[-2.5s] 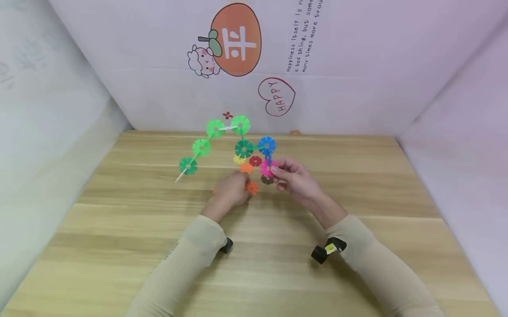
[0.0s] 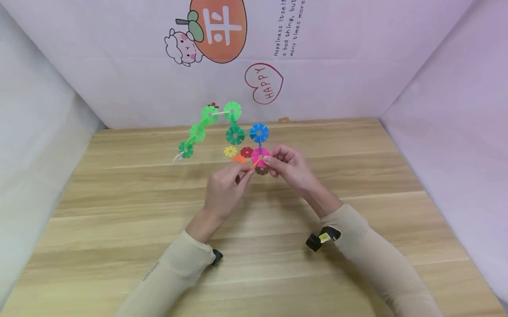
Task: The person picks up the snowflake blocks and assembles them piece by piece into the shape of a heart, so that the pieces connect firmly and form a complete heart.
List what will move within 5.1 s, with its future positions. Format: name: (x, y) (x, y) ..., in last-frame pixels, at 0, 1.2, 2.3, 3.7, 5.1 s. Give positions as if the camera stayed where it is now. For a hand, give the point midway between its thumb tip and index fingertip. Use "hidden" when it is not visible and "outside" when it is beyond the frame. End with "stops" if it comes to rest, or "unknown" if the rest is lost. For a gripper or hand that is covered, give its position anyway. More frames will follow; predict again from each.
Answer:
snowflake block chain: (235, 135) (244, 125) (247, 124) (242, 125) (243, 127)
orange snowflake block: (253, 166) (261, 155) (261, 158) (256, 159) (257, 161)
orange snowflake block: hidden (218, 194) (239, 172) (243, 169) (242, 169)
left hand: (258, 172) (222, 196) (242, 176) (246, 174) (246, 174)
right hand: (270, 160) (277, 148) (280, 151) (273, 155) (272, 157)

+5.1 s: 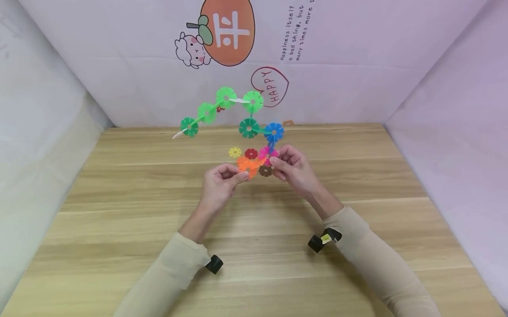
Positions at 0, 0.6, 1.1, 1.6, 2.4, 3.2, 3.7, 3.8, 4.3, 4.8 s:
snowflake block chain: (249, 129) (251, 126) (263, 121) (263, 124) (265, 125) (263, 123) (262, 124) (261, 126) (257, 127) (258, 123)
orange snowflake block: (262, 162) (265, 159) (274, 153) (274, 156) (275, 158) (271, 154) (271, 154) (270, 156) (267, 158) (265, 156)
orange snowflake block: (248, 170) (254, 167) (263, 161) (264, 163) (265, 165) (261, 161) (260, 161) (259, 163) (257, 165) (254, 162)
orange snowflake block: (243, 161) (243, 161) (243, 161) (244, 177) (239, 182) (247, 171) (248, 168) (248, 170) (246, 174) (244, 171)
left hand: (252, 174) (256, 181) (255, 186) (248, 182) (243, 179) (249, 178) (248, 176) (249, 176) (249, 180) (249, 176)
right hand: (277, 158) (283, 153) (291, 149) (292, 151) (293, 153) (289, 151) (289, 152) (288, 153) stops

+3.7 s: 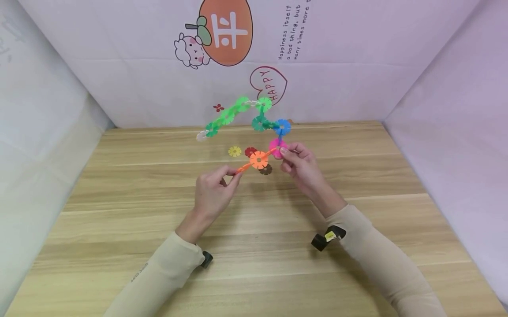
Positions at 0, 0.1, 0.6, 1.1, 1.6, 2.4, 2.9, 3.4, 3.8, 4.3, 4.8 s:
snowflake block chain: (260, 123) (259, 125) (255, 126) (256, 122) (249, 114) (254, 114) (264, 109) (265, 108) (261, 109) (261, 109) (262, 105)
orange snowflake block: (269, 152) (268, 154) (266, 156) (263, 154) (261, 144) (275, 140) (281, 137) stops
orange snowflake block: (259, 159) (257, 161) (255, 163) (252, 161) (251, 153) (268, 150) (274, 146) (274, 144) (272, 145) stops
orange snowflake block: (245, 166) (245, 168) (244, 172) (242, 169) (241, 163) (258, 163) (266, 155) (265, 154) (264, 155) (264, 158) (260, 156)
yellow snowflake block: (235, 151) (235, 151) (235, 151) (235, 151) (235, 151) (235, 151) (235, 151) (242, 174) (244, 180) (243, 183) (247, 166)
left hand: (246, 174) (247, 175) (247, 178) (247, 174) (247, 165) (257, 168) (251, 167) (248, 179) (244, 183) (246, 181) (248, 168)
right hand: (287, 150) (286, 151) (283, 152) (282, 152) (274, 149) (277, 153) (282, 150) (282, 149) (280, 150) stops

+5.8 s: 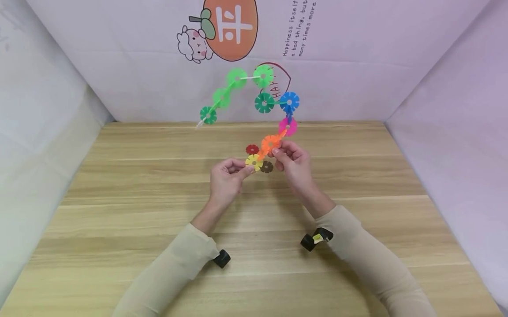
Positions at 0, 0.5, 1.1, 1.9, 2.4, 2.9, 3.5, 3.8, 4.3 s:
snowflake block chain: (264, 103) (268, 99) (270, 97) (284, 90) (297, 87) (295, 88) (293, 94) (287, 100) (283, 104)
orange snowflake block: (281, 135) (282, 133) (284, 133) (293, 127) (302, 123) (303, 124) (300, 127) (295, 129) (291, 131)
orange snowflake block: (271, 144) (271, 142) (272, 141) (282, 135) (291, 129) (291, 130) (289, 135) (284, 136) (279, 138)
orange snowflake block: (262, 154) (262, 150) (262, 150) (271, 142) (279, 136) (281, 138) (278, 142) (272, 143) (269, 145)
yellow snowflake block: (254, 163) (253, 158) (253, 159) (262, 149) (269, 142) (271, 144) (270, 148) (265, 148) (260, 151)
red snowflake block: (252, 149) (252, 149) (252, 149) (252, 149) (254, 148) (255, 150) (249, 154) (250, 160) (247, 161)
left hand: (257, 167) (255, 163) (254, 163) (261, 171) (258, 154) (258, 152) (251, 155) (251, 163) (249, 166)
right hand: (278, 149) (280, 147) (278, 145) (288, 138) (298, 134) (299, 135) (295, 138) (291, 140) (289, 143)

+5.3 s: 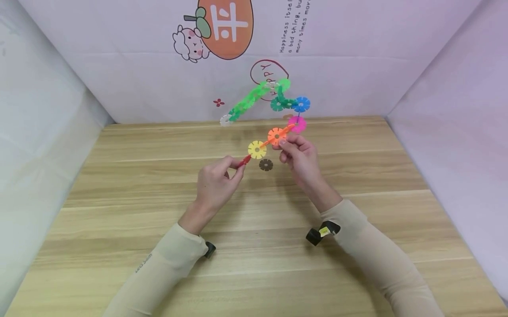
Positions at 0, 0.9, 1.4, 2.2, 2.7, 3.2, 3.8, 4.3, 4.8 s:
snowflake block chain: (279, 103) (278, 102) (269, 105) (268, 99) (272, 97) (277, 102) (279, 87) (280, 88) (273, 92)
orange snowflake block: (288, 129) (288, 128) (284, 130) (283, 125) (285, 127) (285, 125) (295, 112) (289, 117) (285, 119)
orange snowflake block: (276, 137) (277, 136) (275, 140) (273, 135) (274, 136) (274, 133) (285, 121) (277, 126) (273, 129)
orange snowflake block: (266, 144) (266, 144) (266, 148) (264, 145) (265, 145) (263, 141) (275, 131) (265, 134) (262, 138)
yellow snowflake block: (257, 150) (257, 151) (258, 156) (258, 154) (256, 154) (254, 149) (266, 138) (255, 140) (253, 144)
right hand: (287, 142) (286, 140) (284, 142) (284, 139) (284, 139) (284, 138) (295, 126) (288, 130) (284, 133)

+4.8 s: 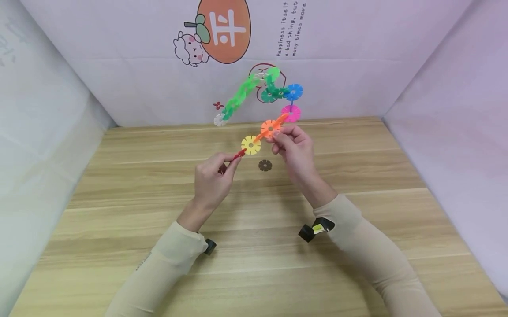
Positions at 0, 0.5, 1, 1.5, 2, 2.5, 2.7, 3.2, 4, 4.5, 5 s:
snowflake block chain: (270, 94) (271, 94) (271, 95) (263, 113) (262, 108) (265, 103) (267, 100) (268, 95) (266, 126) (259, 138) (259, 139)
orange snowflake block: (282, 120) (281, 123) (281, 122) (276, 127) (277, 125) (281, 128) (282, 128) (282, 126) (277, 133) (270, 155) (271, 154)
orange snowflake block: (271, 129) (270, 132) (269, 130) (267, 136) (269, 134) (272, 137) (273, 137) (272, 135) (269, 141) (263, 160) (264, 161)
orange snowflake block: (260, 138) (260, 141) (258, 137) (258, 143) (261, 143) (263, 146) (263, 146) (263, 144) (262, 145) (258, 165) (257, 165)
yellow snowflake block: (251, 144) (253, 149) (247, 144) (250, 152) (254, 152) (255, 154) (256, 154) (254, 152) (255, 155) (252, 171) (250, 171)
red snowflake block: (239, 155) (244, 160) (236, 152) (240, 160) (245, 160) (245, 163) (246, 163) (246, 161) (245, 160) (240, 164) (236, 166)
left hand: (246, 159) (248, 163) (243, 156) (247, 162) (250, 163) (252, 167) (252, 168) (252, 166) (250, 162) (245, 166) (240, 166)
right hand: (281, 133) (280, 136) (279, 135) (276, 140) (277, 138) (280, 143) (281, 144) (280, 144) (274, 146) (270, 166) (258, 176)

